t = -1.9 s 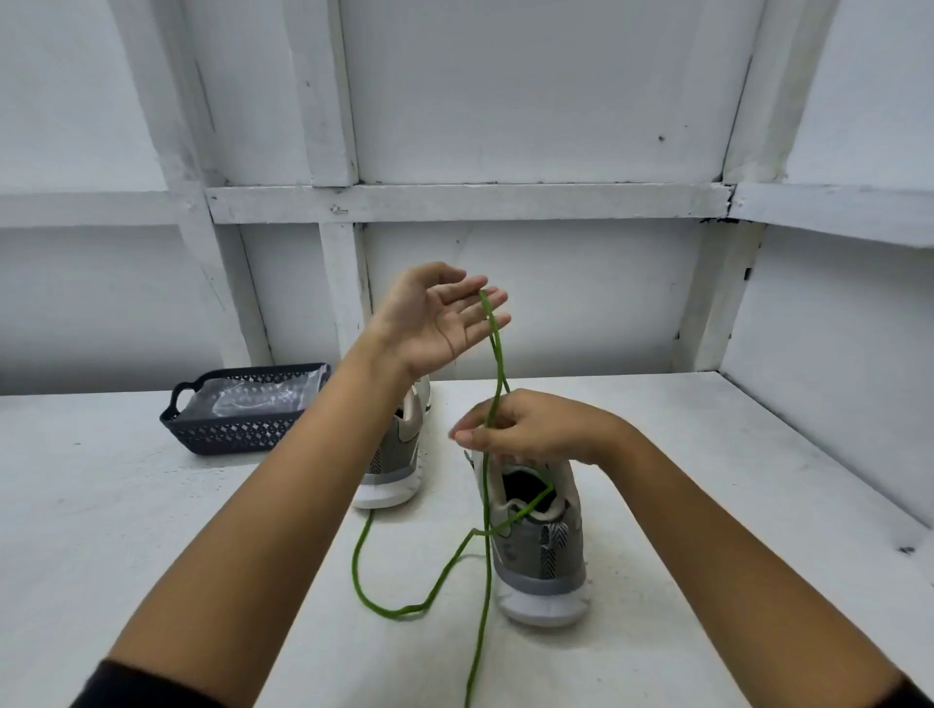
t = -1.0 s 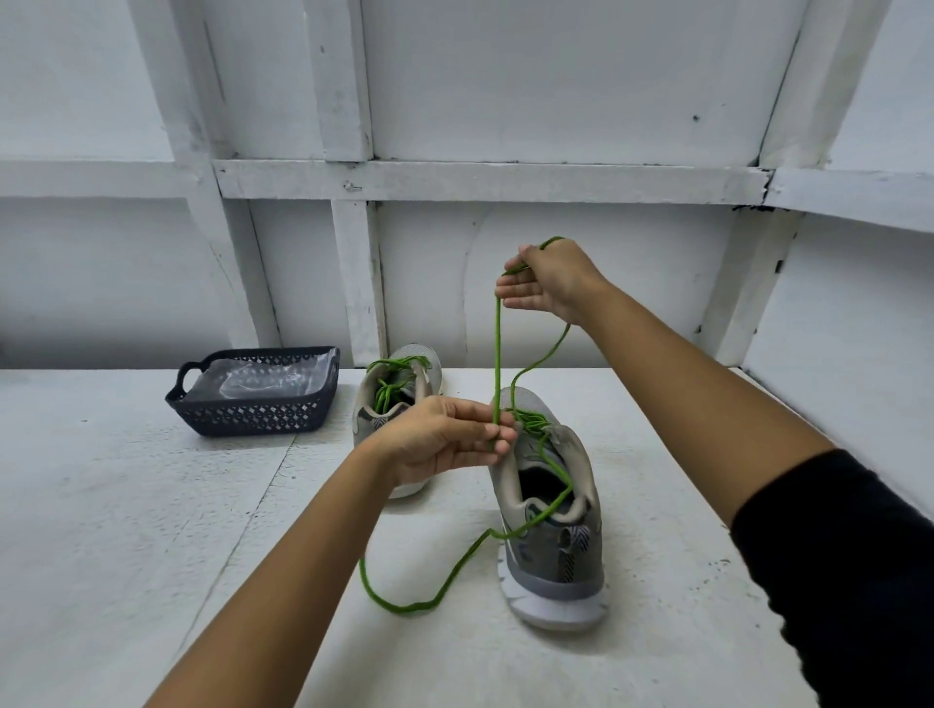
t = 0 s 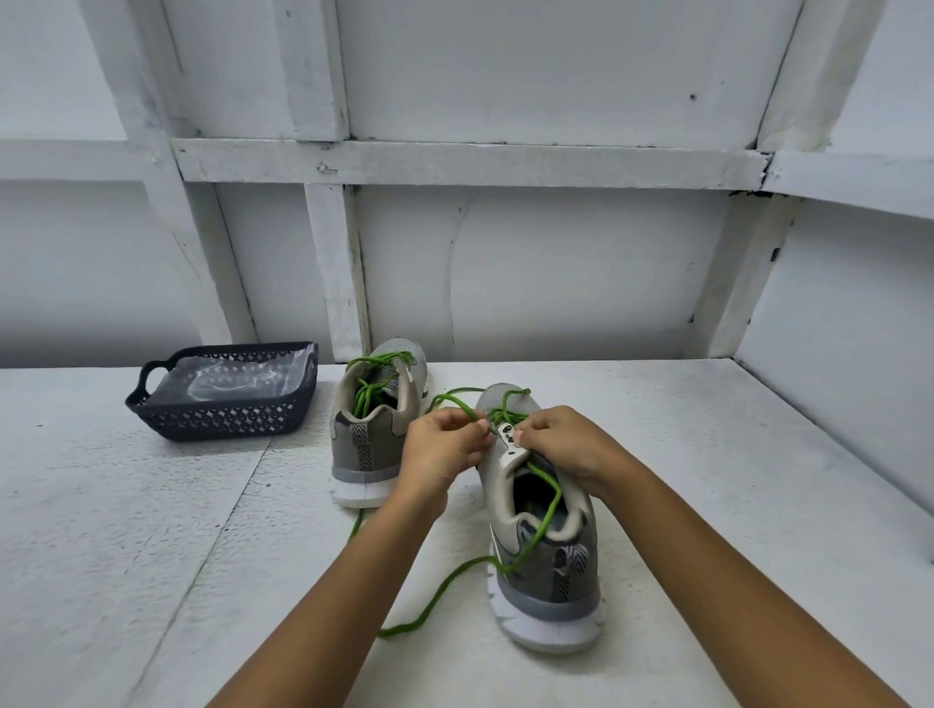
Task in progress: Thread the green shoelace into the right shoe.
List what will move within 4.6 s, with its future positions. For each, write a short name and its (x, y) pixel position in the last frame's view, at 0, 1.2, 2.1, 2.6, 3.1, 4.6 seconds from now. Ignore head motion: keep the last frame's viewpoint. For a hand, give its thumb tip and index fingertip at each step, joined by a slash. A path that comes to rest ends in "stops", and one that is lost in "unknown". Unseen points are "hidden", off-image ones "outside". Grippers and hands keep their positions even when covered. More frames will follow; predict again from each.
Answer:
green shoelace: (504, 416) (507, 411) (525, 426) (522, 430) (518, 432) (522, 445)
right hand: (514, 438)/(515, 454) (521, 431)/(500, 438) (606, 342)/(611, 355) (507, 383)/(540, 403) (472, 388)/(462, 389) (509, 425)/(508, 436)

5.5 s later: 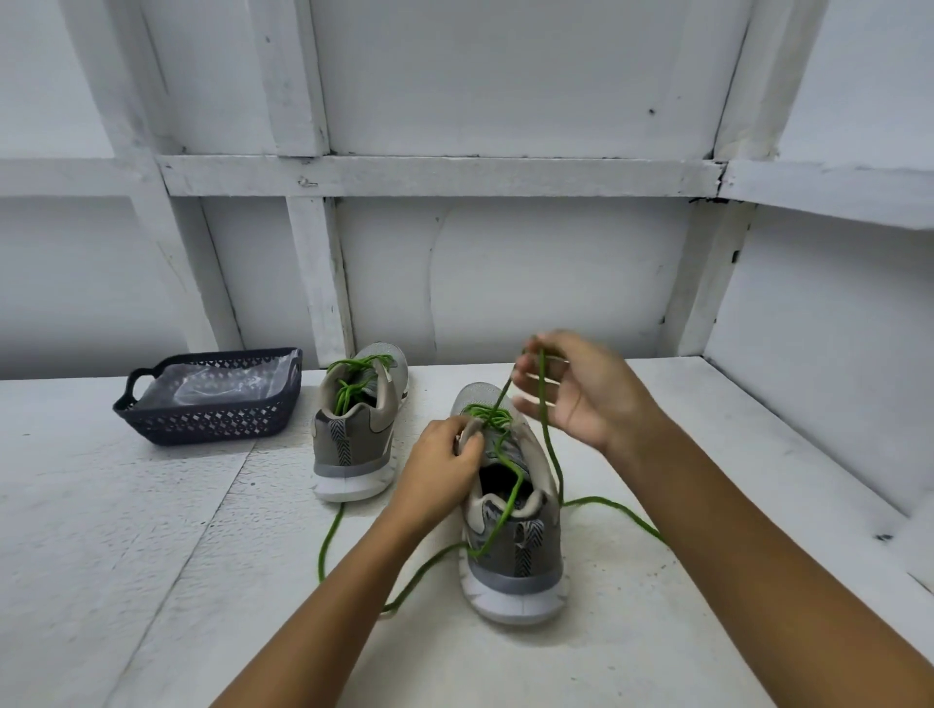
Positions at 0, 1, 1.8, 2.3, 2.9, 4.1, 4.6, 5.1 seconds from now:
left hand: (475, 428)/(481, 419) (425, 283)/(440, 279) (538, 406)/(495, 449) (501, 439)/(507, 439) (503, 433)/(509, 433) (497, 432)/(505, 439) (504, 427)/(509, 435) (451, 382)/(461, 387)
right hand: (529, 342)/(527, 351) (493, 367)/(466, 388) (544, 395)/(533, 387) (528, 410)/(528, 400) (522, 409)/(523, 404) (521, 329)/(515, 326) (544, 416)/(531, 437) (521, 442)/(504, 435)

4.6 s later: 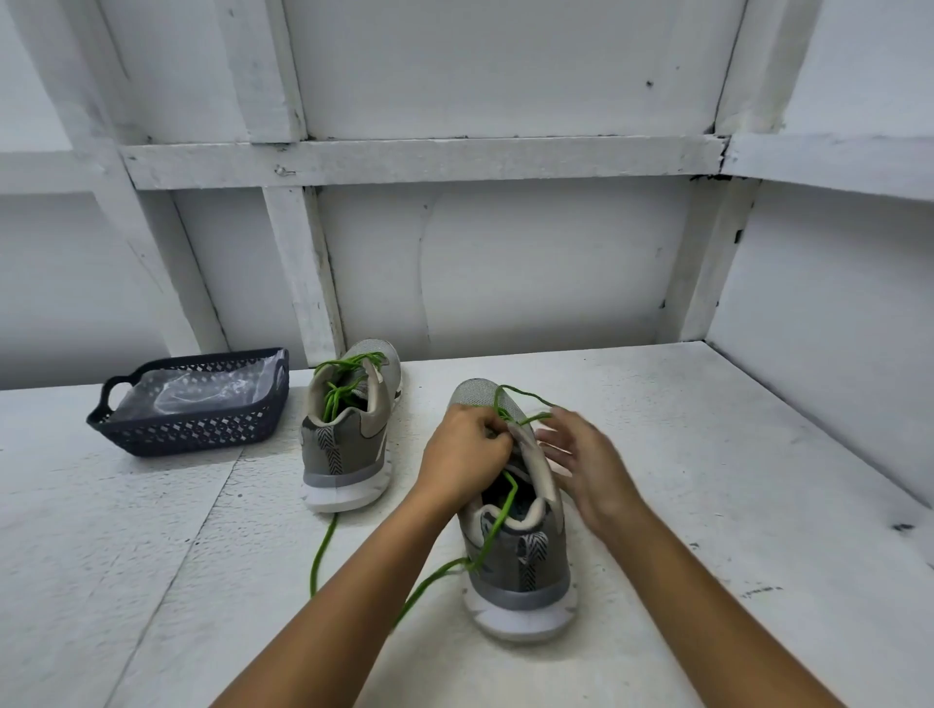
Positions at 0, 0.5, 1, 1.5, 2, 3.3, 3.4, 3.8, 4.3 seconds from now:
green shoelace: (508, 419) (492, 420) (500, 424) (492, 423) (497, 439) (482, 461) (474, 444) (470, 413) (449, 440)
left hand: (503, 426)/(509, 434) (445, 382)/(456, 388) (489, 404)/(485, 387) (478, 372)/(482, 389) (499, 405)/(486, 414) (480, 462)/(485, 456) (479, 433)/(479, 426) (452, 363)/(475, 362) (434, 318)/(443, 321)
right hand: (545, 414)/(532, 435) (521, 442)/(503, 435) (523, 444)/(507, 441) (525, 446)/(506, 449) (523, 444)/(506, 453) (525, 435)/(512, 427) (542, 397)/(529, 389) (502, 337)/(477, 354) (428, 388)/(424, 416)

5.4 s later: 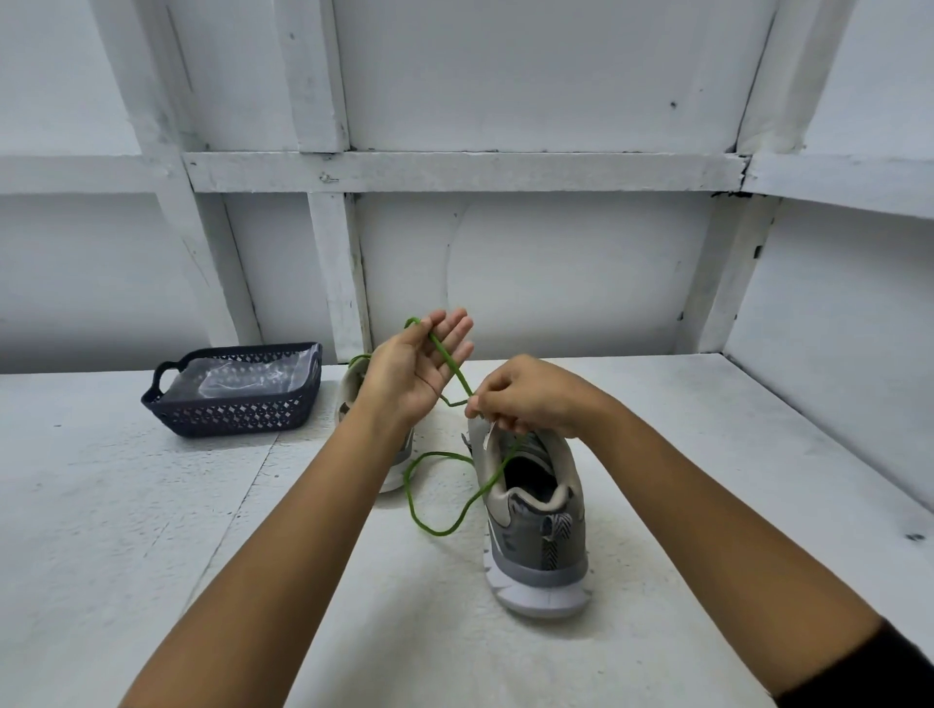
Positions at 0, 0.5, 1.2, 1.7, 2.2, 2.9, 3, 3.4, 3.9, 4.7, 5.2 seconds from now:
green shoelace: (482, 416) (496, 412) (488, 414) (490, 407) (492, 407) (496, 408) (494, 407) (508, 413) (522, 417) stops
left hand: (432, 318)/(451, 314) (472, 383)/(483, 376) (477, 416)/(479, 408) (483, 406)/(482, 407) (481, 403)/(479, 409) (498, 411)/(501, 418) (500, 407)/(499, 433) (501, 432)/(499, 450) (490, 430)/(509, 411) (490, 435)/(504, 443) (490, 429)/(494, 449)
right hand: (472, 402)/(467, 418) (481, 383)/(495, 411) (506, 422)/(510, 449) (508, 421)/(510, 444) (509, 420)/(503, 441) (513, 422)/(495, 439) (504, 426)/(490, 434) (530, 402)/(521, 413) (541, 401)/(534, 411) (518, 413)/(521, 420) (539, 411)/(534, 421)

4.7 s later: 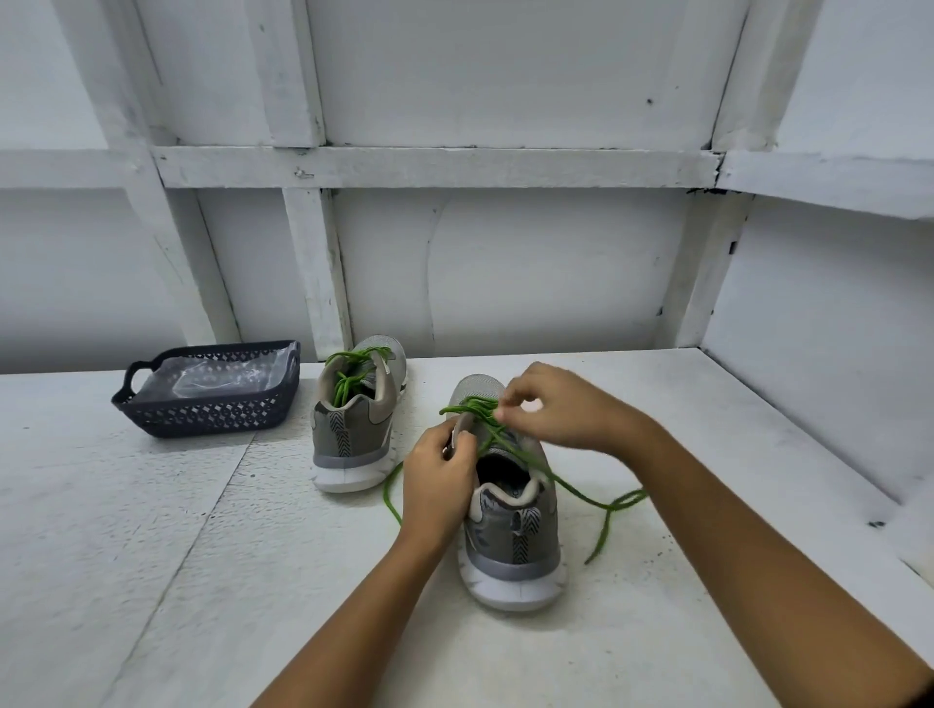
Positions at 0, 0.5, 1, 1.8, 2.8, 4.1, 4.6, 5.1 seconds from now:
green shoelace: (496, 418) (495, 413) (517, 388) (497, 392) (510, 407) (491, 407) (511, 421) (510, 416)
left hand: (465, 432)/(480, 440) (465, 425)/(471, 445) (512, 391)/(539, 392) (463, 293)/(480, 305) (515, 424)/(521, 438) (369, 351)/(376, 352) (521, 412)/(514, 393) (506, 404)/(505, 386)
right hand: (493, 409)/(496, 416) (512, 407)/(506, 417) (512, 281)/(512, 271) (494, 405)/(476, 401) (528, 408)/(531, 394) (519, 414)/(513, 419) (520, 415)/(512, 428) (520, 415)/(512, 428)

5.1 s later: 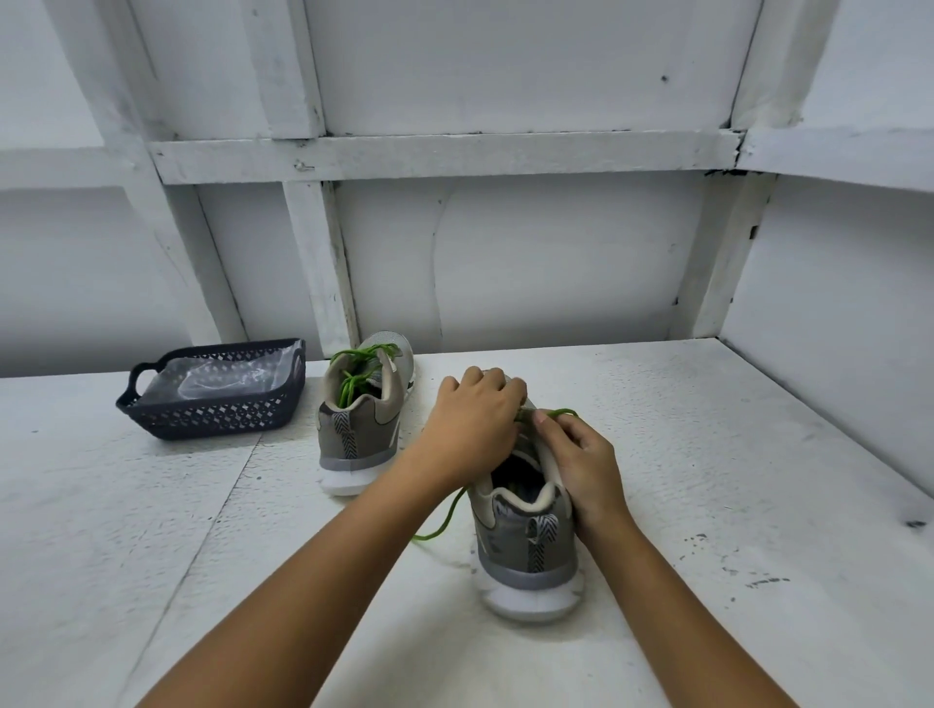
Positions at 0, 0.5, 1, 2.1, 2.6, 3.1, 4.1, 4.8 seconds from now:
green shoelace: (521, 415) (490, 407) (480, 429) (468, 423) (479, 418) (490, 410) (482, 407) (489, 405)
left hand: (517, 402)/(516, 384) (440, 371)/(440, 380) (421, 429)/(416, 430) (461, 279)/(461, 276) (474, 361)/(497, 372) (454, 406)/(473, 393) (467, 412)/(474, 407) (484, 409)/(492, 423)
right hand: (532, 413)/(523, 427) (531, 412)/(525, 413) (530, 413)/(525, 417) (457, 369)/(438, 406) (500, 300)/(486, 316) (477, 280)/(458, 288) (507, 424)/(501, 450) (507, 421)/(503, 449)

